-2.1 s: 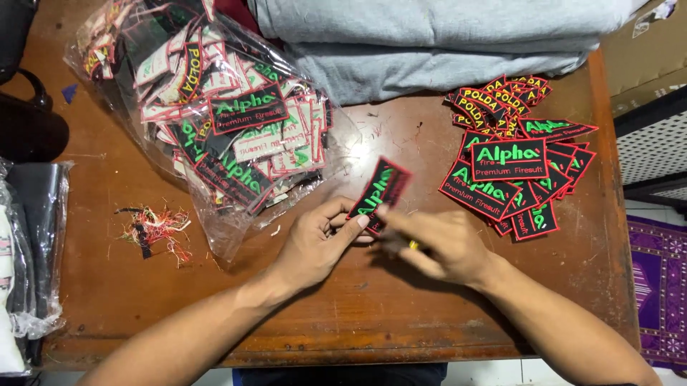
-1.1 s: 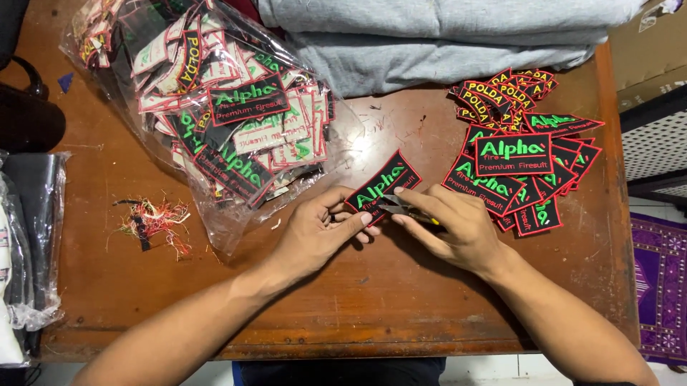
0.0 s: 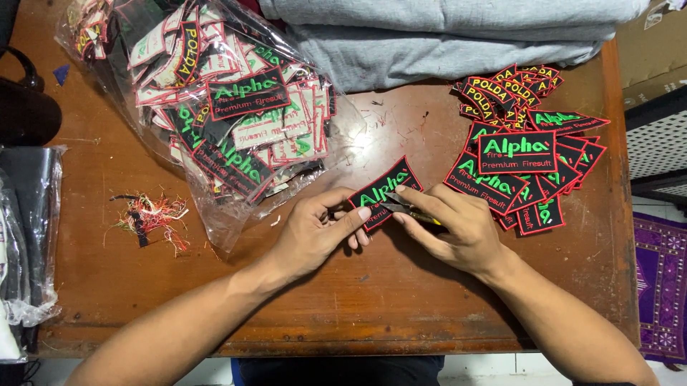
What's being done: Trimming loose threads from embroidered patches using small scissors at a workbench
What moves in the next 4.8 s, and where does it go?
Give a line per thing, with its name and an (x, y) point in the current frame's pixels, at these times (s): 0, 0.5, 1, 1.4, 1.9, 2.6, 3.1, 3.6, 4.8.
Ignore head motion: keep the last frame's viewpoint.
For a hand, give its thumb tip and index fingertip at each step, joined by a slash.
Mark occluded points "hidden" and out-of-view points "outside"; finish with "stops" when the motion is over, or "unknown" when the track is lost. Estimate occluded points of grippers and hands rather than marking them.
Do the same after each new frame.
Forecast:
small yellow-handled thread snips: (412, 210) (417, 210) (408, 217) (409, 214) (404, 219) stops
right hand: (401, 213)/(396, 191) (400, 213)/(397, 187) (398, 219)/(390, 199) (400, 215)/(393, 194) (398, 221)/(389, 201) (397, 221)/(389, 201) (398, 219)/(388, 200) (397, 224)/(388, 203) (394, 221)/(382, 201)

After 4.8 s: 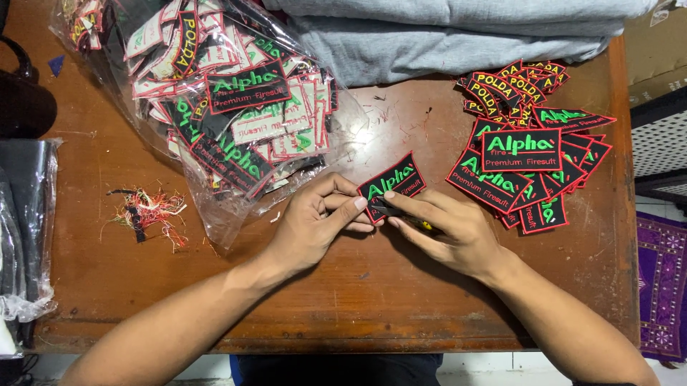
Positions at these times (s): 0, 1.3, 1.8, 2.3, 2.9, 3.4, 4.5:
black Alpha embroidered patch with red border: (391, 189) (394, 191) (397, 192) (400, 191) (398, 190) (398, 204) (399, 210)
small yellow-handled thread snips: (405, 217) (404, 219) (404, 223) (389, 240) (401, 219) (401, 224) (397, 226)
right hand: (396, 219)/(384, 199) (398, 219)/(387, 206) (399, 221)/(386, 208) (394, 246)/(376, 235) (405, 222)/(393, 210) (404, 223)/(391, 213) (398, 228)/(384, 219)

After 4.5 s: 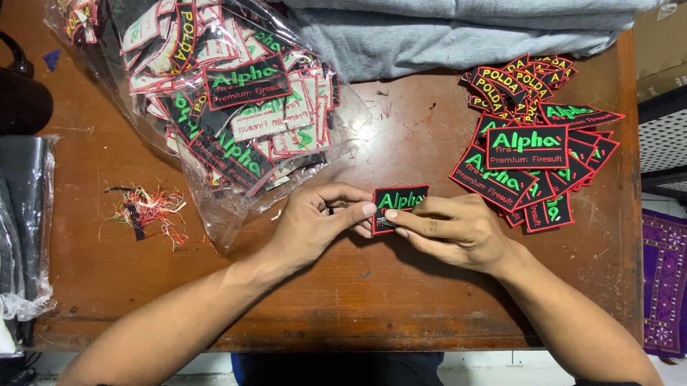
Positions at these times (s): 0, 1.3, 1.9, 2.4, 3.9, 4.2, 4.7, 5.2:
black Alpha embroidered patch with red border: (401, 208) (399, 188) (395, 185) (397, 181) (397, 178) (394, 175) (396, 175) (375, 203)
small yellow-handled thread snips: (400, 225) (392, 255) (412, 212) (418, 206) (393, 234) (398, 221) (425, 193) (411, 216)
left hand: (368, 210)/(374, 197) (359, 191)/(363, 184) (361, 196)/(362, 184) (364, 199)/(364, 190) (361, 198)/(361, 191) (361, 198)/(360, 192) (362, 196)/(361, 181) (347, 185)/(365, 199)
right hand: (401, 227)/(387, 218) (396, 261)/(382, 253) (408, 215)/(397, 194) (415, 207)/(403, 184) (390, 234)/(375, 215) (394, 224)/(383, 201) (420, 196)/(417, 172) (403, 223)/(397, 199)

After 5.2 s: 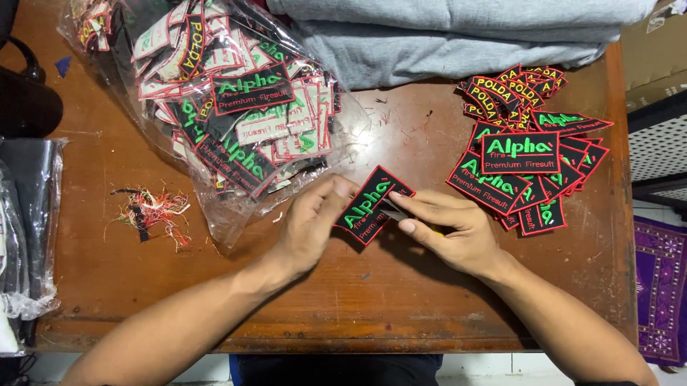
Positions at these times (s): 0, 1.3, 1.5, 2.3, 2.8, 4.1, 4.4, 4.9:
black Alpha embroidered patch with red border: (375, 205) (376, 171) (381, 170) (373, 169) (374, 169) (366, 171) (365, 178) (370, 173)
small yellow-handled thread snips: (409, 218) (404, 213) (403, 214) (404, 213) (421, 203) (406, 209) (403, 210) (405, 218)
left hand: (348, 187)/(365, 201) (364, 202)/(377, 189) (367, 202)/(383, 189) (368, 203)/(383, 192) (367, 203)/(378, 192) (376, 209)/(379, 205) stops
right hand: (402, 225)/(396, 201) (398, 214)/(393, 195) (398, 219)/(392, 200) (396, 218)/(392, 191) (408, 213)/(410, 182) (398, 214)/(387, 191) (396, 213)/(385, 190) (402, 220)/(391, 203)

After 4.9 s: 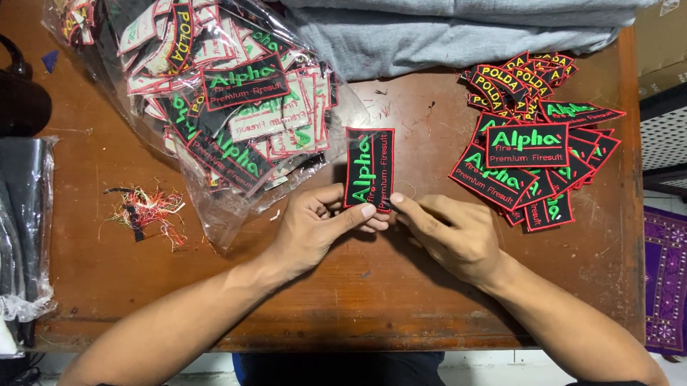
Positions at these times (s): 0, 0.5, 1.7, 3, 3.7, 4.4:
black Alpha embroidered patch with red border: (369, 169) (373, 171) (370, 171) (372, 169) (375, 171) (380, 178)

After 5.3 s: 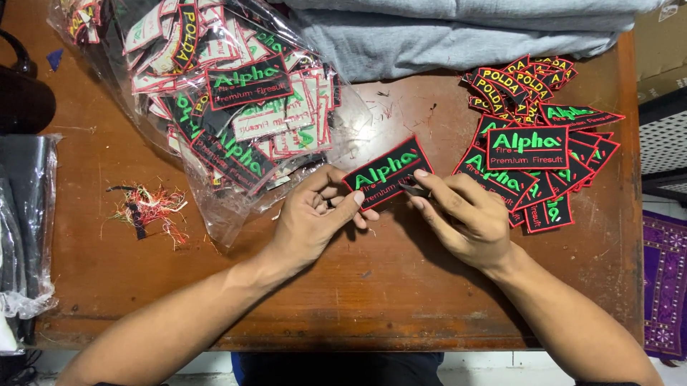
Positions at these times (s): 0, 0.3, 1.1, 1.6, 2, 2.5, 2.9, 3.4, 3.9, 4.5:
small yellow-handled thread snips: (423, 193) (424, 194) (417, 201) (404, 213) (401, 216) (402, 211) stops
left hand: (361, 200)/(360, 191) (357, 195)/(355, 180) (357, 194)/(370, 188) (357, 196)/(372, 189) (359, 196)/(373, 188) (366, 206)/(379, 191) (361, 202)/(379, 191) (364, 204)/(383, 195) stops
right hand: (416, 196)/(415, 178) (416, 195)/(416, 177) (411, 203)/(405, 187) (403, 215)/(391, 197) (398, 219)/(387, 199) (400, 214)/(390, 195) stops

